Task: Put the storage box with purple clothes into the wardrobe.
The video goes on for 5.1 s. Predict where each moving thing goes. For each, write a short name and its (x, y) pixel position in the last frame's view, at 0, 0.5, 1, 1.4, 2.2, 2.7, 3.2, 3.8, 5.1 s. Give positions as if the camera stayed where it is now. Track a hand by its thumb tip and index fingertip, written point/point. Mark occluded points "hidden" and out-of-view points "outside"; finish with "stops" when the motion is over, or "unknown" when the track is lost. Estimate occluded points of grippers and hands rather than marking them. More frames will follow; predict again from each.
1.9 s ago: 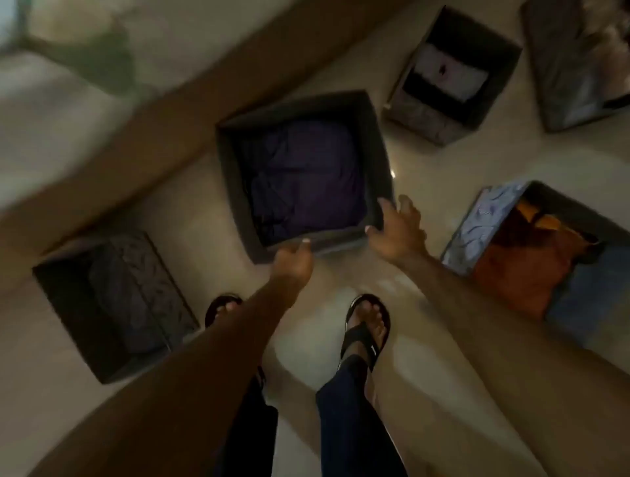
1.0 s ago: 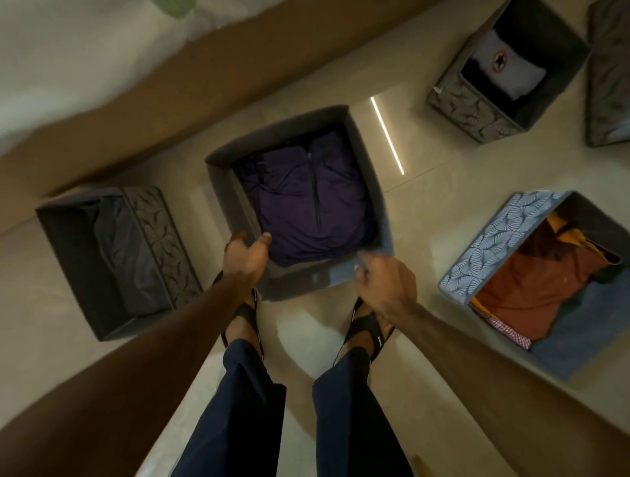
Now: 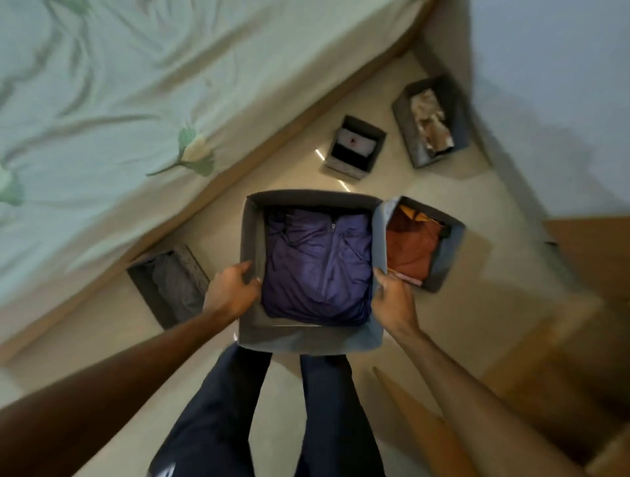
storage box with purple clothes: (310, 270) (452, 256) outside outside outside outside outside outside outside
left hand: (258, 279)/(247, 261) (356, 235)/(371, 176) outside outside outside outside outside outside outside
right hand: (382, 288)/(377, 265) (566, 331)/(569, 289) outside outside outside outside outside outside outside

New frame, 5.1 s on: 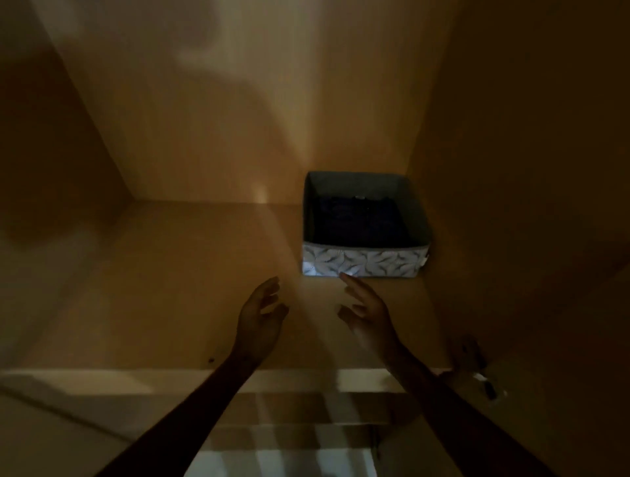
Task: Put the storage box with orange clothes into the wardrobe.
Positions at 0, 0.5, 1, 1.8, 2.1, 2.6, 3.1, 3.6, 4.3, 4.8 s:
left hand: (284, 303)/(277, 278) outside outside outside outside outside outside outside outside unknown
right hand: (336, 308)/(340, 275) (210, 431)/(192, 393) outside outside outside outside outside outside outside outside

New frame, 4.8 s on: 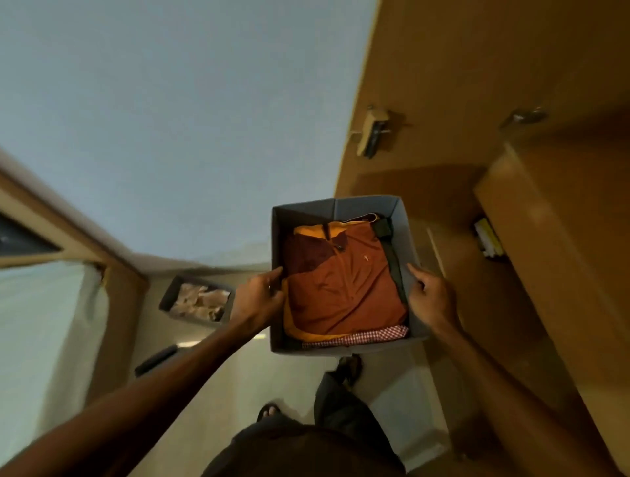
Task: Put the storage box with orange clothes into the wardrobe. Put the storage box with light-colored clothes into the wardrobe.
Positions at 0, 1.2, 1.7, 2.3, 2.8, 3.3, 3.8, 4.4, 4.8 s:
storage box with orange clothes: (345, 275) outside outside outside outside outside outside outside hidden
left hand: (280, 289)/(281, 265) outside outside (617, 215)/outside outside outside outside (442, 207)/(444, 200) (299, 257)/(296, 248)
right hand: (417, 284)/(409, 263) outside outside outside outside outside outside (502, 232)/(503, 221) (363, 239)/(357, 225)

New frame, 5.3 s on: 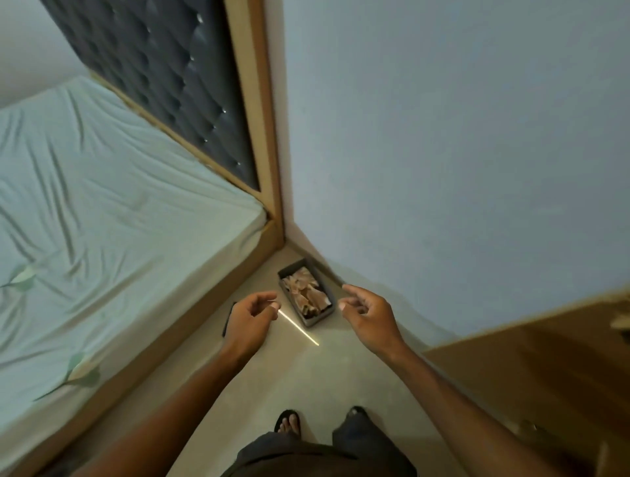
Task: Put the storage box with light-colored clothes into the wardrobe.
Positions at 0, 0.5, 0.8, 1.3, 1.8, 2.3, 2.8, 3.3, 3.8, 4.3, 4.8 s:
storage box with light-colored clothes: (306, 291) (306, 291) (306, 291) (304, 291) (297, 298) (295, 308) (302, 320) (303, 322) (482, 448) outside outside
left hand: (276, 305)/(278, 296) (279, 270)/(279, 268) (293, 289)/(292, 287) (298, 309)/(295, 308) (287, 319)/(283, 319) (279, 325)/(279, 326) (272, 327)/(274, 327) (257, 305)/(269, 301) (412, 388)/(437, 389) outside outside
right hand: (342, 304)/(342, 285) (318, 262)/(317, 257) (323, 283)/(321, 281) (322, 299)/(321, 300) (314, 302)/(315, 301) (317, 296)/(317, 294) (334, 321)/(331, 318) (352, 357)/(353, 344) outside outside outside

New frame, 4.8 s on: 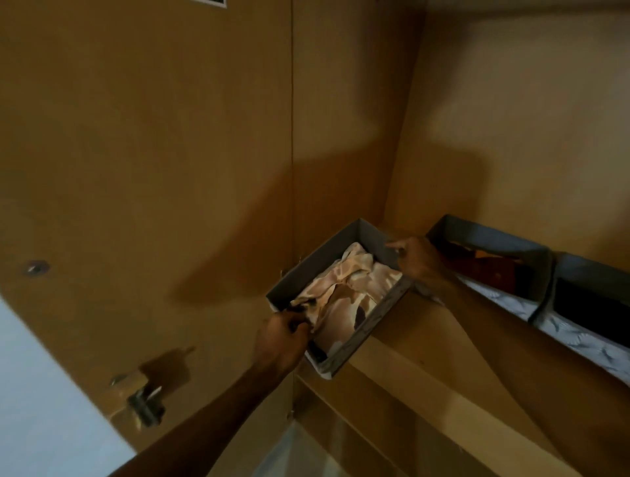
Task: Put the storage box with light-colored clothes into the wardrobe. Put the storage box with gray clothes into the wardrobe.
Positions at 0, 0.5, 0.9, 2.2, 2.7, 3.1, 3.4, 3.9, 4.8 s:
storage box with light-colored clothes: (341, 297) (350, 269) (364, 249) (387, 228) (392, 227) (395, 225) (395, 225) hidden hidden
left hand: (303, 326)/(313, 329) (337, 277)/(338, 289) (339, 269)/(340, 252) (358, 260)/(362, 229) (365, 257)/(367, 227) (342, 274)/(343, 268) (301, 352)/(304, 341) outside unknown
right hand: (399, 257)/(387, 248) (391, 235)/(388, 232) (375, 255)/(372, 245) (400, 256)/(398, 255) (402, 244)/(402, 249) (381, 258)/(378, 253) (343, 321)/(338, 316) outside unknown

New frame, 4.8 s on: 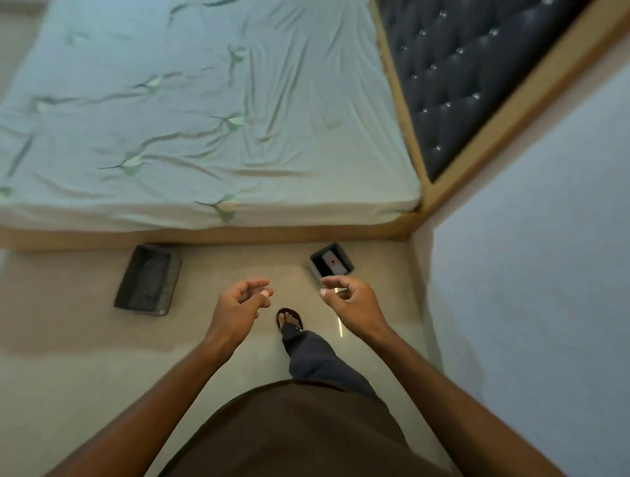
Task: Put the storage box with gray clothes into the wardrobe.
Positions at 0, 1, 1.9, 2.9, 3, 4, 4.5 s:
storage box with gray clothes: (148, 279) (148, 279) (150, 275) (179, 233) (198, 238) outside outside
left hand: (264, 292)/(268, 282) (31, 253)/(36, 248) (132, 285)/(129, 288) (133, 229)/(141, 221) (152, 228)/(162, 225) (503, 410)/(499, 417) outside
right hand: (322, 289)/(322, 280) (89, 230)/(93, 227) (154, 288)/(164, 278) (194, 240)/(210, 224) (214, 254)/(230, 237) outside outside

